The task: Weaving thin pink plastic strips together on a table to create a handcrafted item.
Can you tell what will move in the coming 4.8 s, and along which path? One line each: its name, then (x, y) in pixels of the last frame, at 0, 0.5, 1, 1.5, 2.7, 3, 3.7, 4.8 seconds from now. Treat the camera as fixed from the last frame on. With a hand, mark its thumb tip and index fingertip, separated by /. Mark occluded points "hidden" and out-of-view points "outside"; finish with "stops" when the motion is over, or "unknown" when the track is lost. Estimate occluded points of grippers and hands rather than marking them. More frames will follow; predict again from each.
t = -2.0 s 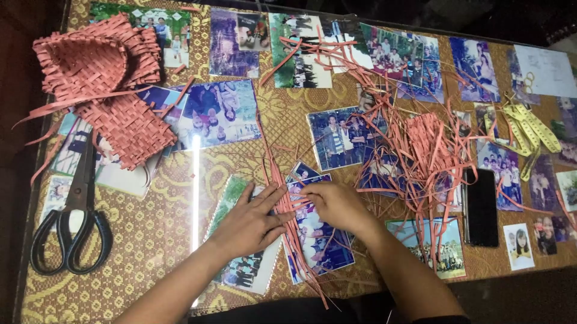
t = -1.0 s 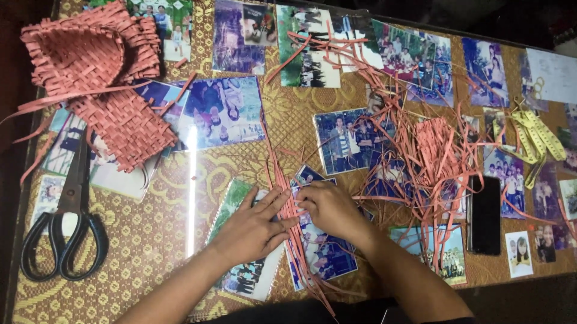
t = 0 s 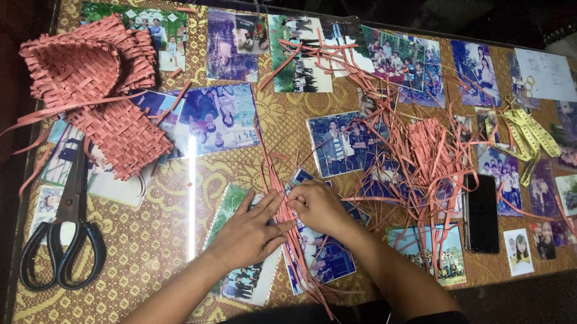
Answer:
right hand: (289, 201)/(292, 206) (298, 204)/(299, 210) (306, 201)/(297, 206) (316, 201)/(305, 207) (318, 204)/(309, 199) (322, 209)/(306, 196) (306, 201)/(300, 203) (302, 200)/(299, 204)

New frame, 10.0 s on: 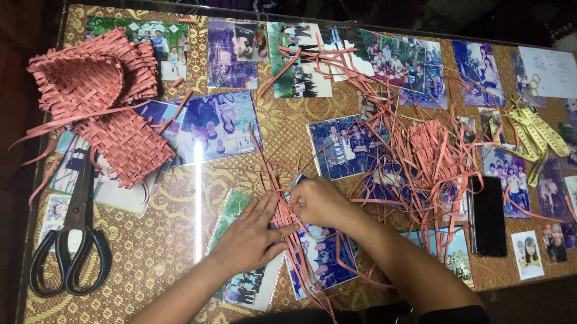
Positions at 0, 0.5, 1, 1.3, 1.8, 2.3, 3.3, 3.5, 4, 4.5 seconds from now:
left hand: (289, 246)/(299, 226) (289, 246)/(298, 226) (290, 246)/(298, 225) (291, 247)/(300, 226) (290, 248)/(299, 226) (286, 237)/(296, 218) (289, 230)/(272, 204) (288, 231)/(274, 204) (288, 229)/(274, 208) (289, 227)/(274, 203)
right hand: (299, 205)/(295, 212) (296, 207)/(301, 212) (293, 204)/(294, 209) (300, 203)/(292, 207) (298, 206)/(292, 213) (284, 208)/(284, 208) (292, 208)/(289, 205) (292, 209)/(290, 206) (288, 210)/(295, 202) (297, 203)/(299, 206)

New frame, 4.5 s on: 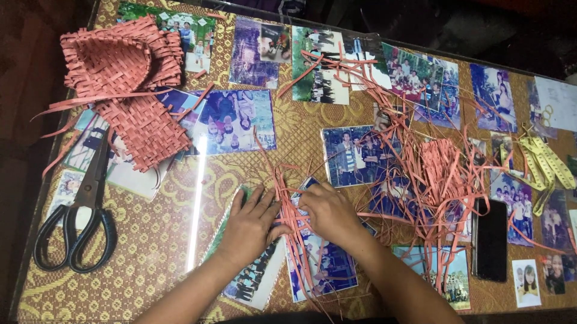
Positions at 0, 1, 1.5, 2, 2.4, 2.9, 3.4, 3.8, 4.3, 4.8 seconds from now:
left hand: (292, 230)/(280, 203) (294, 229)/(281, 207) (293, 229)/(287, 211) (294, 229)/(294, 213) (303, 250)/(296, 214) (292, 243)/(294, 216) (287, 236)/(293, 215) stops
right hand: (303, 206)/(304, 210) (304, 207)/(304, 211) (305, 209)/(307, 213) (308, 209)/(306, 209) (300, 210)/(302, 213) (301, 211)/(299, 209) (312, 255)/(310, 246) (323, 277)/(323, 230) (392, 225)/(387, 197) unknown

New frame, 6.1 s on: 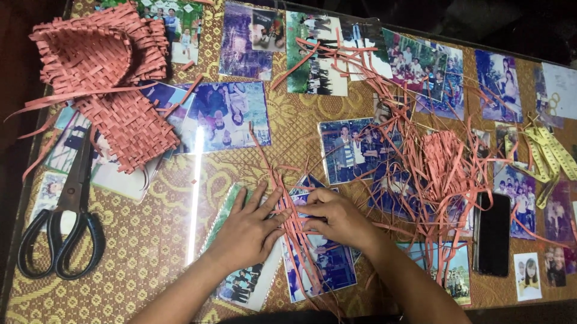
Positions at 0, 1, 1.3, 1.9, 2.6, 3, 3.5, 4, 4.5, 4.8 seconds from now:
left hand: (284, 233)/(289, 212) (284, 233)/(291, 213) (282, 232)/(291, 212) (280, 232)/(282, 213) (278, 231)/(266, 199) (277, 232)/(268, 204) (279, 228)/(275, 209) (278, 225)/(275, 211) (280, 227)/(278, 212) (278, 224)/(276, 217)
right hand: (303, 227)/(294, 206) (307, 224)/(303, 217) (303, 221)/(296, 208) (299, 217)/(289, 213) (300, 217)/(290, 214) (298, 218)/(289, 212) (305, 220)/(294, 211) (301, 216)/(288, 207) (297, 215)/(290, 212) (298, 215)/(291, 211)

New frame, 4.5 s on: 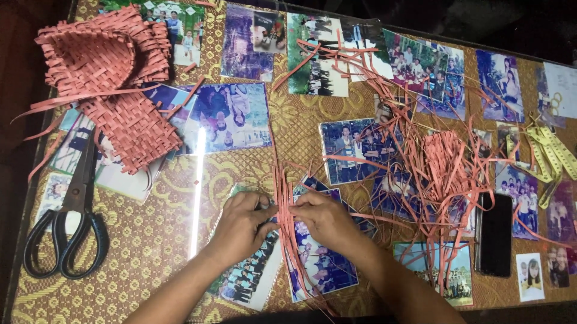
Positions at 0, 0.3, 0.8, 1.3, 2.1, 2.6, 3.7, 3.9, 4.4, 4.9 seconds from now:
black smartphone: (493, 234) (493, 234) (493, 234) (493, 234) (493, 234) (493, 234) (493, 234) (526, 213) (514, 225) (518, 225)
left hand: (279, 228)/(277, 213) (276, 225)/(275, 218) (276, 225)/(276, 219) (276, 224)/(276, 216) (277, 225)/(278, 216) (270, 228)/(284, 209) (285, 234)/(297, 207) (286, 234)/(298, 209) (278, 238)/(290, 215) (278, 237)/(291, 213)
right hand: (296, 216)/(288, 213) (297, 216)/(289, 212) (294, 217)/(293, 207) (295, 216)/(292, 207) (298, 214)/(293, 205) (309, 217)/(293, 206) (347, 232)/(340, 223) (509, 212)/(538, 209) (496, 234)/(551, 228) (499, 229)/(556, 223)

